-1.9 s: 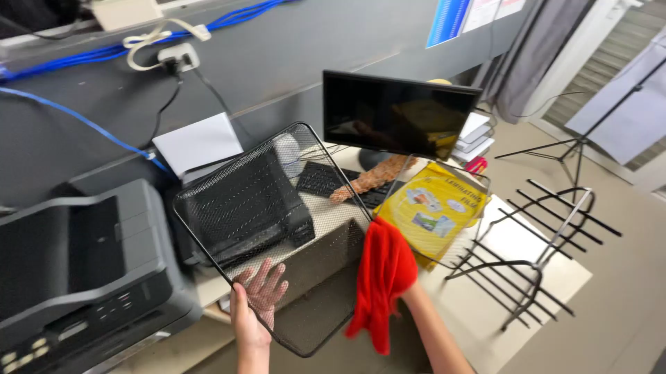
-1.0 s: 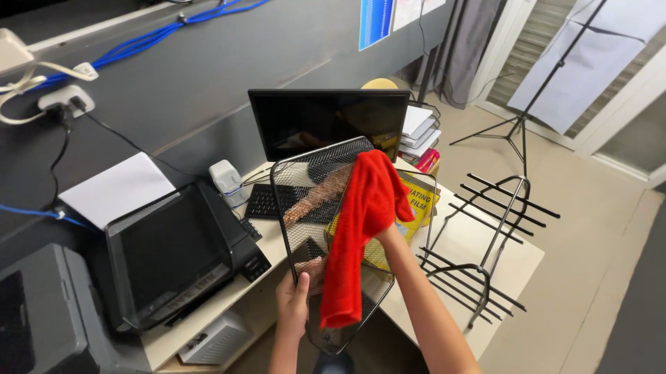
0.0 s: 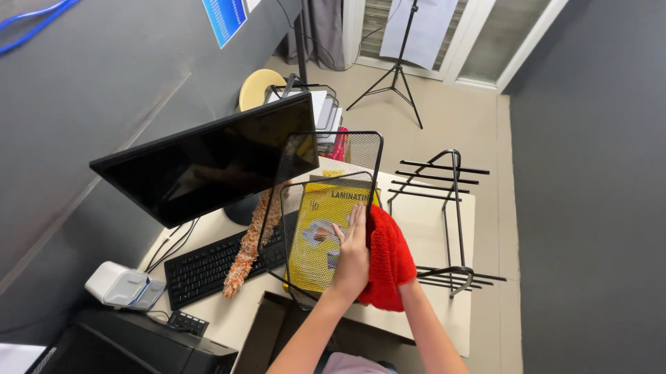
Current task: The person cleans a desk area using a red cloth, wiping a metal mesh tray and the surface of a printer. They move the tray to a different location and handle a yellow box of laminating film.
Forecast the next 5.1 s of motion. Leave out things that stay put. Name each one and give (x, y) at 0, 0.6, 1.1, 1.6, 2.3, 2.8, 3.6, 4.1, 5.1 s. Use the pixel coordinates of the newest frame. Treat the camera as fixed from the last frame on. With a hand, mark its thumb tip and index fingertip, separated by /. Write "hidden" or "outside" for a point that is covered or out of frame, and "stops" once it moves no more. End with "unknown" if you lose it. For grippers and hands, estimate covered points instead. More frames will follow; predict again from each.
red cloth: (387, 260) (381, 251) (381, 252) (388, 236) (372, 242) (371, 272) (380, 324) outside outside
black mesh tray: (325, 220) (317, 235) (323, 242) (333, 247) (341, 244) (344, 239) (328, 209) stops
left hand: (358, 245)/(358, 206) (364, 255)/(358, 215) (330, 238)/(335, 228) (283, 246)/(273, 235) (297, 252)/(286, 231) (298, 240)/(288, 219) (328, 291)/(325, 276) outside outside
right hand: (375, 236)/(377, 215) (366, 230)/(366, 217) (369, 228)/(376, 227) (386, 213)/(388, 206) (363, 230)/(369, 206) (361, 258)/(358, 242) (355, 325)/(354, 292) outside/(270, 366) outside

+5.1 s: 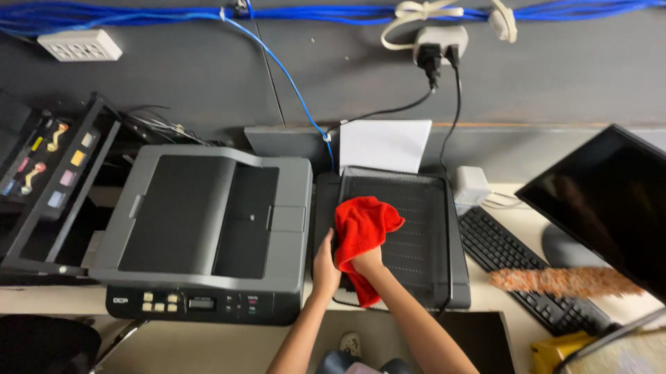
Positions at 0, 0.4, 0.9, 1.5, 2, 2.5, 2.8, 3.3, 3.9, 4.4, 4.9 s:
red cloth: (362, 231) (360, 194) (360, 196) (363, 241) (367, 273) (437, 279) (438, 277) (438, 259) (420, 186) (380, 191) (400, 184)
black mesh tray: (393, 237) (390, 226) (388, 230) (397, 231) (398, 233) (398, 234) (401, 231) (400, 220) (400, 214) stops
left hand: (337, 251)/(330, 228) (338, 243)/(330, 221) (337, 246)/(329, 225) (329, 236)/(336, 223) (332, 240)/(337, 225) (345, 247)/(337, 224) (349, 247)/(342, 223) (410, 254)/(406, 229) (411, 251)/(404, 228) (404, 250)/(403, 237) (353, 218)/(344, 199)
right hand: (338, 247)/(345, 220) (346, 179)/(348, 168) (346, 185)/(350, 171) (343, 253)/(345, 233) (351, 296)/(343, 276) (412, 304)/(409, 276) (421, 286)/(417, 263) (424, 261)/(425, 243) (417, 170)/(420, 166) (353, 192)/(356, 189) (389, 178)/(383, 160)

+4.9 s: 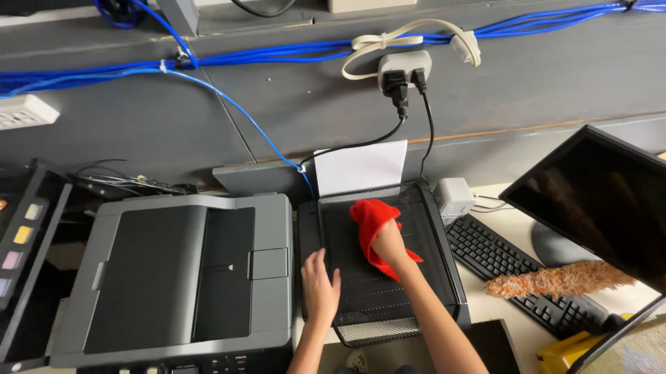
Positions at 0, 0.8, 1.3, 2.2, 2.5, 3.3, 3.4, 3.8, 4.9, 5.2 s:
red cloth: (378, 231) (385, 299) outside outside outside outside outside outside outside outside
black mesh tray: (383, 262) (382, 292) outside outside outside outside outside outside outside outside
left hand: (336, 269)/(323, 250) (328, 282)/(325, 282) outside outside outside outside outside outside outside outside
right hand: (366, 224)/(357, 207) (371, 305)/(361, 284) (412, 355)/(411, 336) outside outside outside outside outside outside outside

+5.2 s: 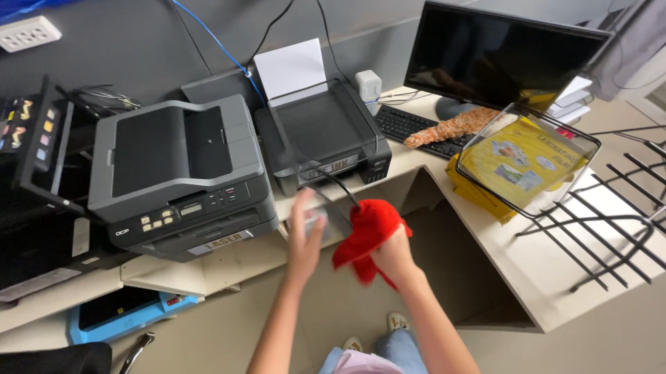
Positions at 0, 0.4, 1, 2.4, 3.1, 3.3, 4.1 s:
red cloth: (368, 237) (412, 221) (374, 230) (384, 221) (412, 212) (385, 237) (457, 199)
black mesh tray: (338, 213) (357, 237) (377, 226) (376, 209) (400, 196) (395, 194) (359, 219)
left hand: (322, 217)/(312, 192) (324, 242)/(303, 236) (317, 238)/(320, 228) (317, 241)/(328, 244) (330, 232)/(344, 231) (317, 229)/(332, 224) (301, 241)/(320, 238)
right hand: (360, 234)/(361, 210) (398, 206)/(399, 195) (324, 266)/(319, 238) (329, 254)/(332, 227) (366, 238)/(372, 202) (340, 271)/(335, 244) (425, 200)/(437, 171)

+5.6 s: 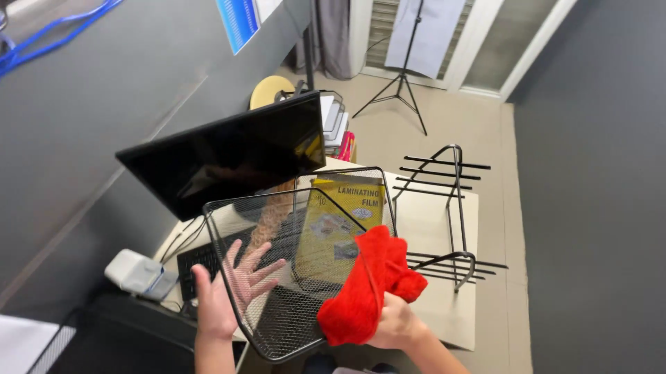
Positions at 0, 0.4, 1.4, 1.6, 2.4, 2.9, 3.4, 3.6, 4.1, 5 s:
red cloth: (369, 283) (355, 267) (369, 268) (362, 264) (364, 278) (361, 277) (355, 282) (357, 282) (364, 285) (384, 286)
black mesh tray: (286, 270) (296, 218) (338, 210) (343, 209) (349, 214) (346, 211) (339, 214) (345, 216) (350, 220) (343, 225)
left hand: (193, 262)/(237, 234) (261, 215)/(268, 194) (303, 208)/(309, 198) (305, 210)/(309, 201) (307, 208)/(308, 201) (304, 207)/(305, 200) (295, 206)/(297, 198) (301, 210)/(302, 202) (312, 225)/(301, 205) (314, 230)/(293, 206)
right hand: (355, 317)/(341, 306) (334, 298)/(337, 271) (350, 269)/(366, 254) (347, 251)/(359, 250) (370, 277)/(371, 257) (371, 281)/(371, 256) (367, 287)/(366, 264) (370, 284)/(364, 260) (369, 287)/(369, 265) (374, 277)/(384, 265)

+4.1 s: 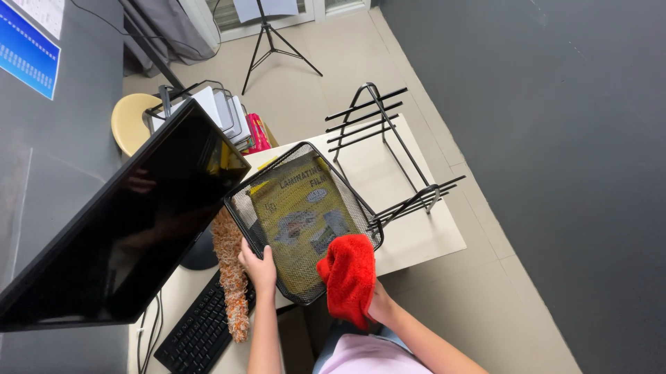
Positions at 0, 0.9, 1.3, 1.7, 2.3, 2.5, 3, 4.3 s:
red cloth: (349, 277) (368, 272) (441, 236) (468, 219) (478, 234) (414, 271) outside outside
left hand: (266, 247)/(243, 235) (271, 251)/(235, 242) (381, 214)/(370, 194) (427, 192)/(424, 183) (423, 227)/(415, 210) (396, 276)/(384, 258) outside outside
right hand: (354, 277)/(342, 256) (355, 271)/(356, 252) (458, 217)/(431, 215) (482, 191)/(451, 200) (478, 221)/(463, 221) (417, 254)/(390, 256) (277, 347)/outside outside

